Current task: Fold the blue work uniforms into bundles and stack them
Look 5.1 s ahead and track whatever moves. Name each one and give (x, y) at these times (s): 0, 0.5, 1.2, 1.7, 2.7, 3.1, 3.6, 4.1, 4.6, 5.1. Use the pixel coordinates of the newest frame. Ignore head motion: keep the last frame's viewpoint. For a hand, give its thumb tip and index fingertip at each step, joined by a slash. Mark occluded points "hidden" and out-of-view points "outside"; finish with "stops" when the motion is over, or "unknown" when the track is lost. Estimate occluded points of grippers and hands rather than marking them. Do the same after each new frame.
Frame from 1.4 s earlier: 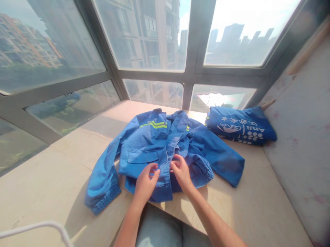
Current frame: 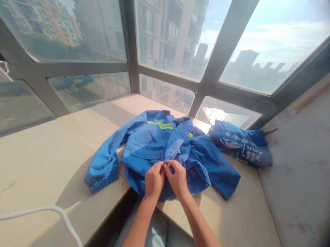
left hand: (163, 167)/(165, 165) (165, 168)/(167, 169) (167, 170)/(170, 170) (167, 170)/(171, 170) (171, 171)/(172, 172) (169, 169)/(169, 173) (168, 170)/(167, 173) (168, 171)/(169, 174) (171, 170)/(171, 173) (170, 174)/(174, 173)
right hand: (166, 165)/(164, 164) (190, 174)/(188, 180) (174, 172)/(172, 172) (173, 171)/(171, 170) (172, 172)/(172, 174) (171, 175)/(170, 173) (171, 174)/(169, 172) (171, 171)/(170, 172) (173, 169)/(175, 174) (178, 155)/(177, 159)

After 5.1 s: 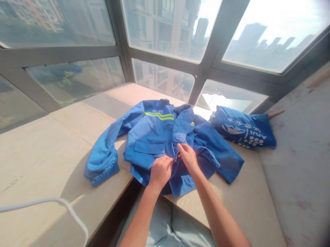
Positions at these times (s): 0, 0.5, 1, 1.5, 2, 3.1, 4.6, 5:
blue work jacket with yellow-green stripes: (168, 143) (170, 142) (170, 143) (169, 146) (170, 147) (170, 149) (169, 149) (169, 151)
left hand: (171, 163)/(175, 162) (172, 145)/(175, 143) (169, 142)/(171, 145) (166, 146)/(167, 145) (168, 148)/(171, 146) (170, 150)/(172, 149) (168, 150)/(170, 150) (167, 151)/(166, 149)
right hand: (178, 144)/(177, 149) (186, 142)/(184, 143) (172, 137)/(174, 138) (173, 150)/(171, 151) (177, 149)/(175, 146) (174, 150)/(172, 148) (171, 151)/(170, 151) (171, 152)/(170, 152)

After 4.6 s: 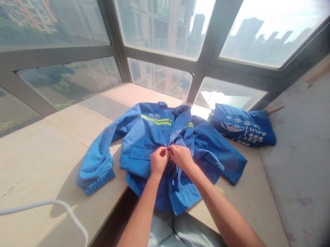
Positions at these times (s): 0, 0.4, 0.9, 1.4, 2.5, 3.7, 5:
left hand: (168, 151)/(169, 150) (167, 151)/(166, 150) (167, 155)/(169, 155) (167, 140)/(169, 137) (166, 133)/(165, 135) (171, 135)/(173, 135) (171, 134)/(172, 136)
right hand: (170, 151)/(170, 152) (170, 152)/(169, 153) (170, 154)/(171, 156) (178, 139)/(177, 139) (175, 135)/(175, 137) (175, 136)/(172, 135) (174, 136)/(172, 135)

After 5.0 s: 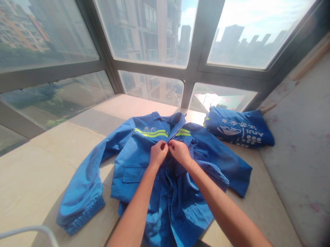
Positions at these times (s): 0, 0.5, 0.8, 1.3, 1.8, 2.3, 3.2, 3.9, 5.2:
left hand: (167, 145)/(168, 147) (167, 145)/(168, 147) (166, 145)/(166, 145) (167, 148)/(167, 146) (167, 147)/(169, 146) (162, 147)/(164, 142) (166, 135)/(167, 134) (166, 132)/(166, 131) (167, 135)/(167, 135)
right hand: (170, 146)/(168, 146) (170, 149)/(168, 146) (170, 149)/(167, 147) (169, 148)/(168, 147) (169, 144)/(170, 147) (172, 144)/(170, 143) (174, 133)/(173, 133) (173, 132)/(172, 131) (169, 141)/(166, 136)

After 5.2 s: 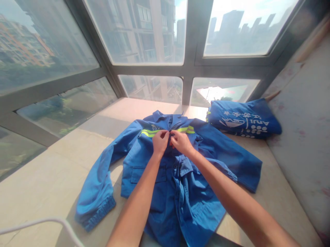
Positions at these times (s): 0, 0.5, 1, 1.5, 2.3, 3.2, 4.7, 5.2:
blue work jacket with yellow-green stripes: (171, 165) (171, 165) (172, 164) (172, 163) (171, 154) (170, 144) (172, 147) (172, 126)
left hand: (168, 133)/(169, 133) (168, 133)/(168, 134) (169, 133)/(168, 133) (169, 139)/(169, 140) (161, 119)/(162, 120) (159, 139)/(160, 135) (135, 167)/(137, 164) (78, 140)/(80, 128)
right hand: (172, 138)/(168, 133) (171, 136)/(171, 133) (171, 131)/(172, 136) (175, 137)/(174, 138) (180, 145)/(178, 140) (182, 133)/(179, 130) (216, 158)/(212, 148) (250, 100)/(242, 96)

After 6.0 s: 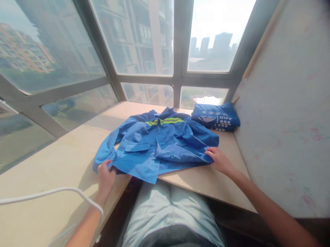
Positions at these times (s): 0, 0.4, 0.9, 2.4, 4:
blue work jacket with yellow-green stripes: (157, 144) (157, 144) (159, 143) (158, 143) (156, 121)
left hand: (116, 165)/(115, 161) (122, 176)/(119, 165) (134, 181)/(145, 171) (147, 185)/(157, 175) (103, 117)/(98, 122)
right hand: (211, 160)/(204, 155) (199, 163)/(196, 160) (170, 168)/(165, 167) (208, 151)/(204, 145) unknown

